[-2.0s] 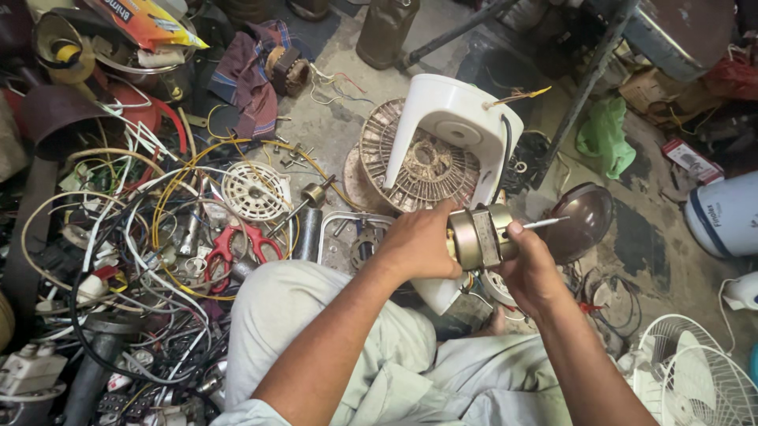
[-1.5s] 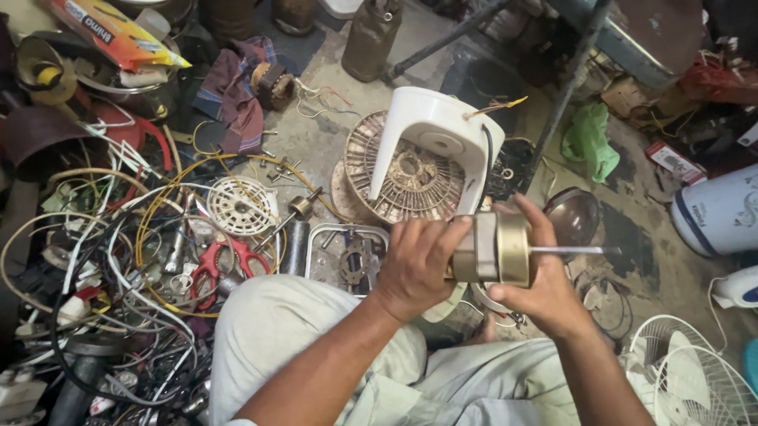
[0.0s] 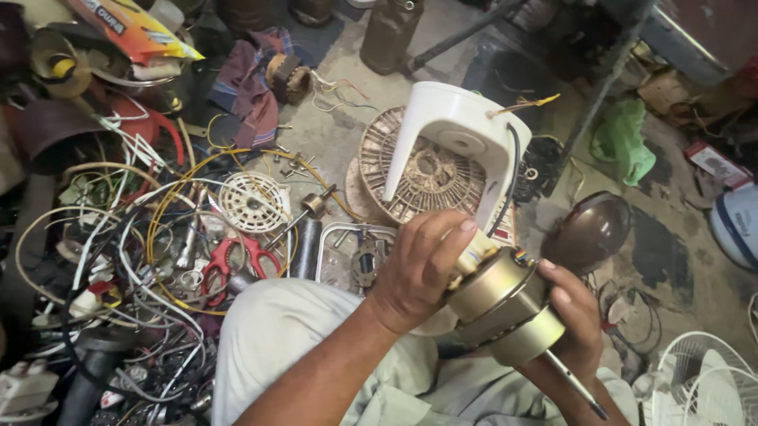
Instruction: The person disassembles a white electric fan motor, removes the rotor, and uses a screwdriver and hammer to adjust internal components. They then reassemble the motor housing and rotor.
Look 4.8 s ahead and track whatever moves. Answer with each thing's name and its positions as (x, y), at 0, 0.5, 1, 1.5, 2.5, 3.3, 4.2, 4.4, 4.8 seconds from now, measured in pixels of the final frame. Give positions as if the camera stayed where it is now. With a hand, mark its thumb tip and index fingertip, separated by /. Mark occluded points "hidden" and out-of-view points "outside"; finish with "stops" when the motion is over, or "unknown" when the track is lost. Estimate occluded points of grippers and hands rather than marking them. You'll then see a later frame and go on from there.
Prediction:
metal fan motor with long shaft: (500, 303) (494, 282) (453, 226) (486, 230) (475, 259) (482, 260) (486, 292) stops
round brass-coloured motor end cover: (527, 335) (525, 304) (459, 196) (492, 201) (487, 236) (513, 239) (525, 299) (521, 306) (520, 311)
left hand: (465, 255)/(468, 227) (478, 284)/(479, 220) (400, 216)/(474, 253) (428, 205)/(501, 224) (440, 213)/(475, 222) (471, 251)/(470, 224) (478, 306)/(473, 235) (472, 307)/(470, 240) (465, 305)/(469, 240)
right hand: (489, 338)/(558, 299) (484, 334)/(551, 239) (536, 192)/(495, 195) (533, 218)/(491, 205) (508, 241)/(498, 194) (518, 250)/(536, 203) (495, 338)/(538, 249) (488, 349)/(536, 252) (489, 359)/(546, 255)

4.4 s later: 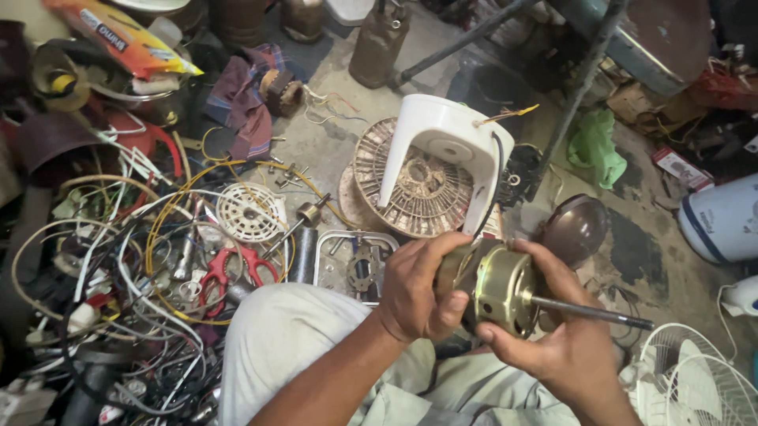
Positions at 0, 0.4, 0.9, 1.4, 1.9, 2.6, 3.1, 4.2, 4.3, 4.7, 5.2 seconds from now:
metal fan motor with long shaft: (471, 282) (472, 283) (481, 282) (461, 277) (463, 272) (470, 271) (470, 261) (457, 264) (457, 261) (446, 255) (445, 250)
round brass-coloured motor end cover: (507, 293) (507, 295) (523, 298) (498, 284) (492, 277) (493, 274) (476, 264) (458, 260) stops
left hand: (465, 292)/(460, 235) (458, 290)/(459, 235) (462, 282)/(467, 238) (448, 266)/(458, 237) (443, 254)/(456, 242) (465, 246)/(438, 216) (493, 273)/(466, 225) (460, 242)/(449, 227) (462, 242)/(447, 224) (459, 242)/(434, 219) (464, 246)/(437, 218)
right hand: (480, 333)/(518, 245) (481, 341)/(527, 245) (498, 341)/(536, 240) (479, 329)/(509, 232) (465, 313)/(501, 225) (518, 244)/(481, 246) (512, 254)/(493, 240) (483, 260)/(499, 259) (486, 262)/(508, 271) (490, 272)/(518, 285) (496, 284)/(514, 283)

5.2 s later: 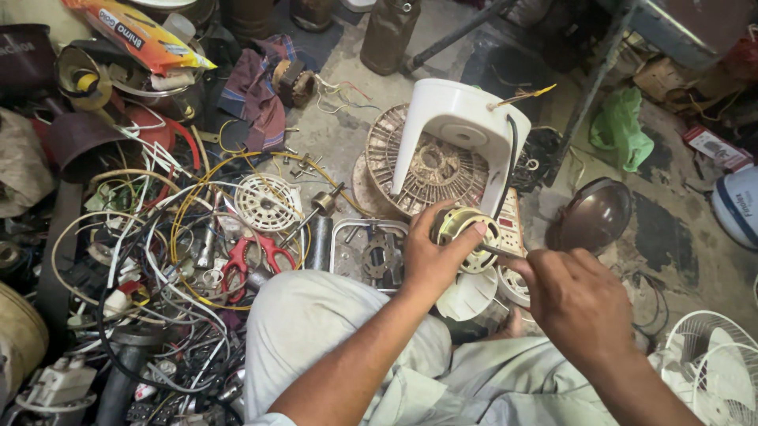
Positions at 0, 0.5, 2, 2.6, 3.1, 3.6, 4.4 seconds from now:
metal fan motor with long shaft: (459, 234) (471, 243) (457, 245) (462, 247) (459, 247) (464, 251) (465, 256)
round brass-coloured motor end cover: (470, 239) (481, 248) (463, 246) (468, 246) (463, 244) (481, 242) (463, 389)
left hand: (479, 230)/(451, 203) (497, 246)/(467, 210) (468, 228)/(457, 219) (473, 230)/(462, 219) (466, 225)/(460, 218) (431, 212)/(463, 224) (447, 226)/(463, 242)
right hand: (512, 267)/(531, 266) (469, 290)/(506, 216) (508, 242)/(505, 232) (505, 244)/(505, 232) (490, 233)/(497, 224) (462, 282)/(489, 205) (489, 357)/(481, 368)

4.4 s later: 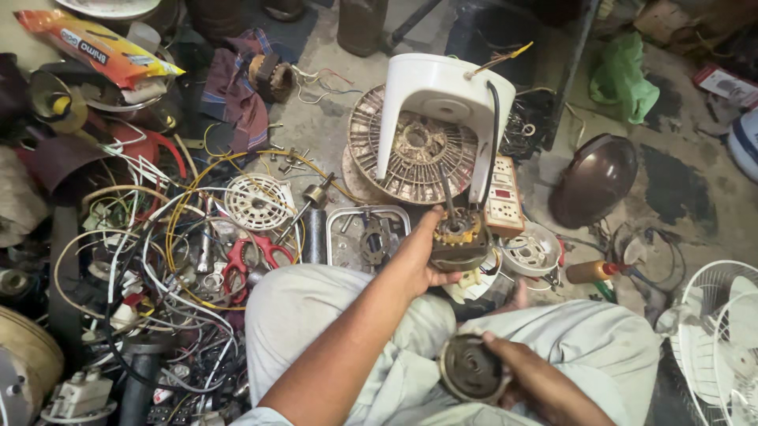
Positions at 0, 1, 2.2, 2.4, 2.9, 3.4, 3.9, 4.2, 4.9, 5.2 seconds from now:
metal fan motor with long shaft: (458, 237) (490, 285) (483, 271) (483, 271) (475, 243) (471, 235) (475, 221) (475, 212) (453, 149) (441, 139)
round brass-coloured motor end cover: (473, 368) (460, 347) stops
left hand: (436, 208)/(457, 223) (491, 245)/(484, 254) (475, 235)/(481, 252) (475, 234)/(483, 252) (463, 215)/(475, 232) (450, 208)/(469, 231) (497, 250)/(448, 186) (498, 267)/(449, 173) (471, 205)/(430, 106) (469, 169)/(429, 109)
right hand: (494, 335)/(489, 347) (501, 287)/(496, 269) (526, 231)/(517, 206) (547, 233)/(546, 208) (541, 285)/(547, 258) (482, 281)/(514, 208) (481, 264)/(492, 199) (482, 254)/(490, 187) (455, 191)/(464, 126) (452, 179)/(454, 123)

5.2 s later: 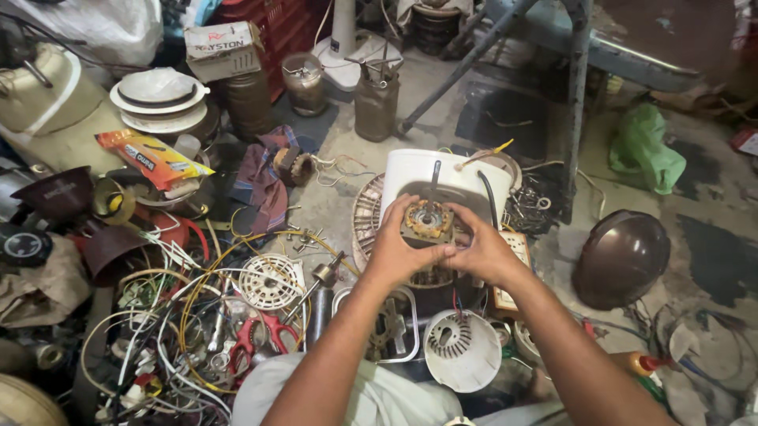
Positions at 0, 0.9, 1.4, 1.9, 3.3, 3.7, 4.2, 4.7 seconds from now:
metal fan motor with long shaft: (428, 221) (441, 250) (430, 236) (423, 231) (432, 228) stops
left hand: (452, 252)/(415, 195) (458, 284)/(434, 219) (435, 276)/(412, 206) (331, 258)/(318, 250) (307, 242)/(303, 236) (304, 240)/(299, 239) (285, 187)/(288, 190) (424, 183)/(425, 177)
right hand: (440, 259)/(443, 204) (490, 270)/(500, 243) (425, 262)/(436, 210) (420, 256)/(432, 206) (429, 256)/(441, 205) (429, 259)/(444, 208) (428, 258)/(442, 207) (425, 258)/(439, 204)

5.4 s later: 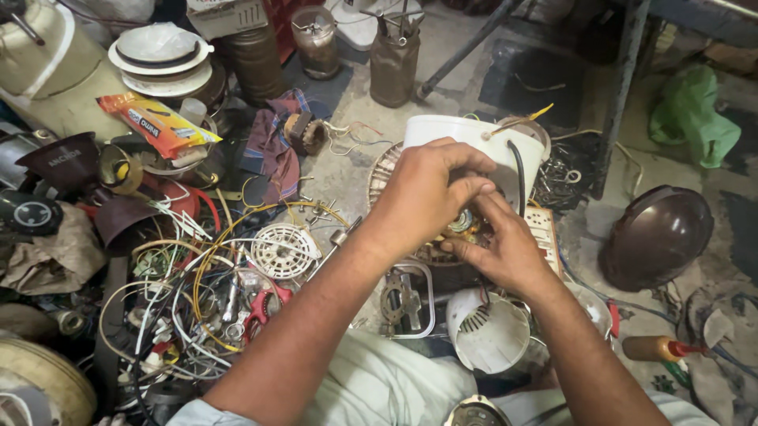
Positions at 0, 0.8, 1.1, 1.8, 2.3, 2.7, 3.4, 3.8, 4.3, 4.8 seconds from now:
metal fan motor with long shaft: (459, 225) (458, 213) (455, 210) (469, 199) (469, 174) (447, 165) (443, 179) stops
small rotor on a thin steel shaft: (340, 238) (340, 238) (340, 238) (340, 238) (340, 238) (340, 238) (336, 228) (313, 265) (334, 301) (346, 311)
left hand: (486, 184)/(486, 166) (321, 215)/(321, 213) (319, 217)/(321, 215) (314, 206)/(317, 199) (320, 208)/(318, 202) (323, 213)/(320, 207) (350, 238)/(339, 221) (332, 272)/(333, 240) (360, 303)/(362, 261) (358, 305)/(362, 269)
right hand: (446, 249)/(463, 190) (452, 244)/(469, 183) (450, 241)/(466, 181) (455, 237)/(480, 172) (446, 203)/(489, 154) (429, 199)/(468, 140) (469, 233)/(481, 205) (375, 271)/(377, 238) (370, 290)/(378, 280) (418, 291)/(425, 286)

